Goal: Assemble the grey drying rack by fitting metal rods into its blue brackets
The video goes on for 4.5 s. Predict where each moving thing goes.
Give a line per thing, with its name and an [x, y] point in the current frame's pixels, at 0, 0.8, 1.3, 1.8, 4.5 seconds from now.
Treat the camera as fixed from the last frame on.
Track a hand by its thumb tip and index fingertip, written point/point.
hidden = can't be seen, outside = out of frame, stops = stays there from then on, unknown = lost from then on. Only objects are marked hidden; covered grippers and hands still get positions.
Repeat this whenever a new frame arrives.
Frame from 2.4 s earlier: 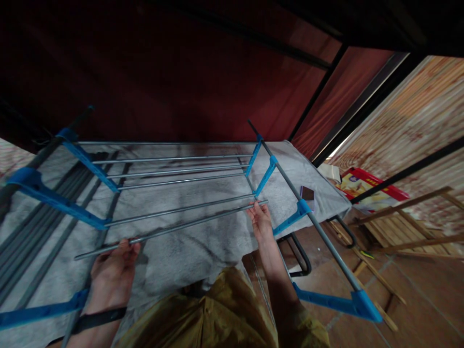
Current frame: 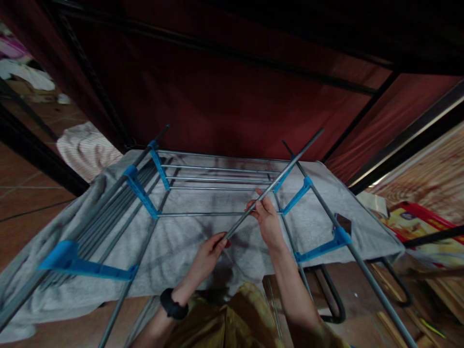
grey metal rod: [260, 199] [248, 180] [216, 202] [224, 222] [218, 231]
left hand: [229, 240]/[230, 238] [219, 222]/[220, 219] [210, 207]/[208, 197] [195, 213]/[195, 213] [155, 232]/[143, 234]
right hand: [257, 201]/[257, 191] [253, 210]/[251, 201] [252, 230]/[249, 228] [255, 234]/[255, 229] [283, 227]/[288, 229]

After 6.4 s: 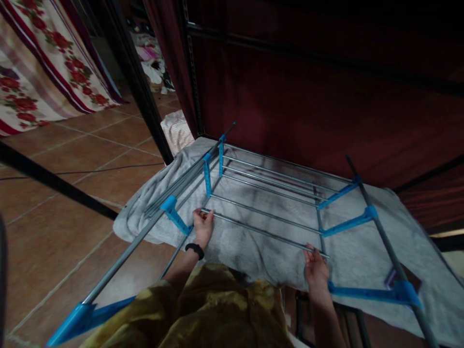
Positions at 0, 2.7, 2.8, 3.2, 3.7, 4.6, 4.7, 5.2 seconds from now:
right hand: [315, 249]/[315, 251] [322, 247]/[325, 249] [319, 248]/[323, 250] [313, 252]/[318, 253] [309, 251]/[312, 254] [309, 252]/[313, 254] [309, 251]/[313, 253] [310, 250]/[315, 258]

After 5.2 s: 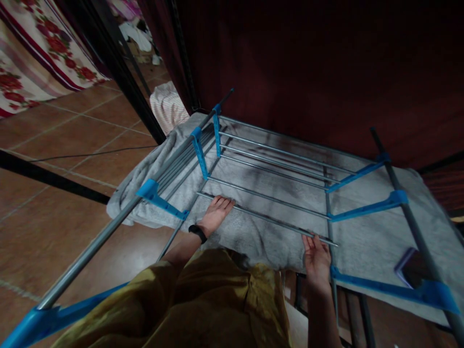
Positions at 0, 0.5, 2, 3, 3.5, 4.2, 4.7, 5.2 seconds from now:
grey metal rod: [262, 217] [260, 215] [255, 209] [254, 211] [253, 213] [253, 212] [255, 212] [252, 208]
right hand: [315, 237]/[320, 245] [315, 236]/[320, 240] [338, 230]/[340, 232] [339, 234]/[339, 239] [335, 235]/[334, 234] [331, 235]/[332, 235] [328, 237]/[330, 237] [325, 241]/[327, 241]

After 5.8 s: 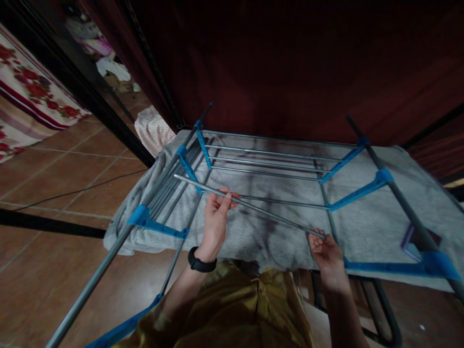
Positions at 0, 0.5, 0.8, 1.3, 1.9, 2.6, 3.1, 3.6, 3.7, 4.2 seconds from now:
grey metal rod: [248, 206] [233, 198] [227, 196] [216, 189] [211, 181] [211, 164] [222, 161] [260, 157] [263, 164] [260, 197]
left hand: [231, 194]/[228, 192] [239, 196]/[236, 193] [235, 195]/[230, 190] [237, 195]/[232, 190] [242, 199]/[237, 193] [251, 209]/[246, 203] [249, 212]/[246, 206] [241, 213]/[242, 209] [240, 213]/[239, 212] [234, 217]/[226, 218]
right hand: [323, 235]/[326, 234] [304, 233]/[305, 229] [302, 234]/[303, 232] [286, 236]/[287, 232] [277, 239]/[275, 237] [260, 242]/[257, 242] [259, 241]/[257, 238] [272, 234]/[268, 234] [274, 233]/[270, 233] [285, 228]/[283, 226]

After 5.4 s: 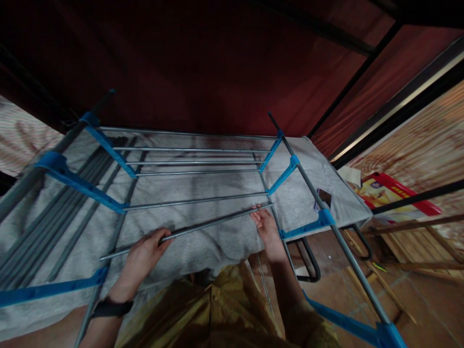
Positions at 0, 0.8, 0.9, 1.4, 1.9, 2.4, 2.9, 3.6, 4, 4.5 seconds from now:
grey metal rod: [199, 226] [214, 219] [213, 220] [215, 219] [215, 219] [213, 219] [210, 219] [206, 217] stops
left hand: [170, 240]/[169, 238] [151, 236]/[156, 231] [149, 236]/[153, 231] [142, 238]/[148, 229] [138, 238]/[145, 229] [139, 237]/[145, 228] [138, 239]/[143, 223] [137, 232]/[123, 230] [134, 233]/[122, 234] [145, 229]/[136, 231]
right hand: [258, 211]/[260, 210] [263, 211]/[264, 211] [264, 211]/[264, 211] [265, 210]/[265, 211] [265, 211]/[266, 212] [265, 210]/[266, 211] [264, 210]/[265, 212] [263, 208]/[264, 210] [265, 204]/[266, 205] [263, 203]/[265, 206]

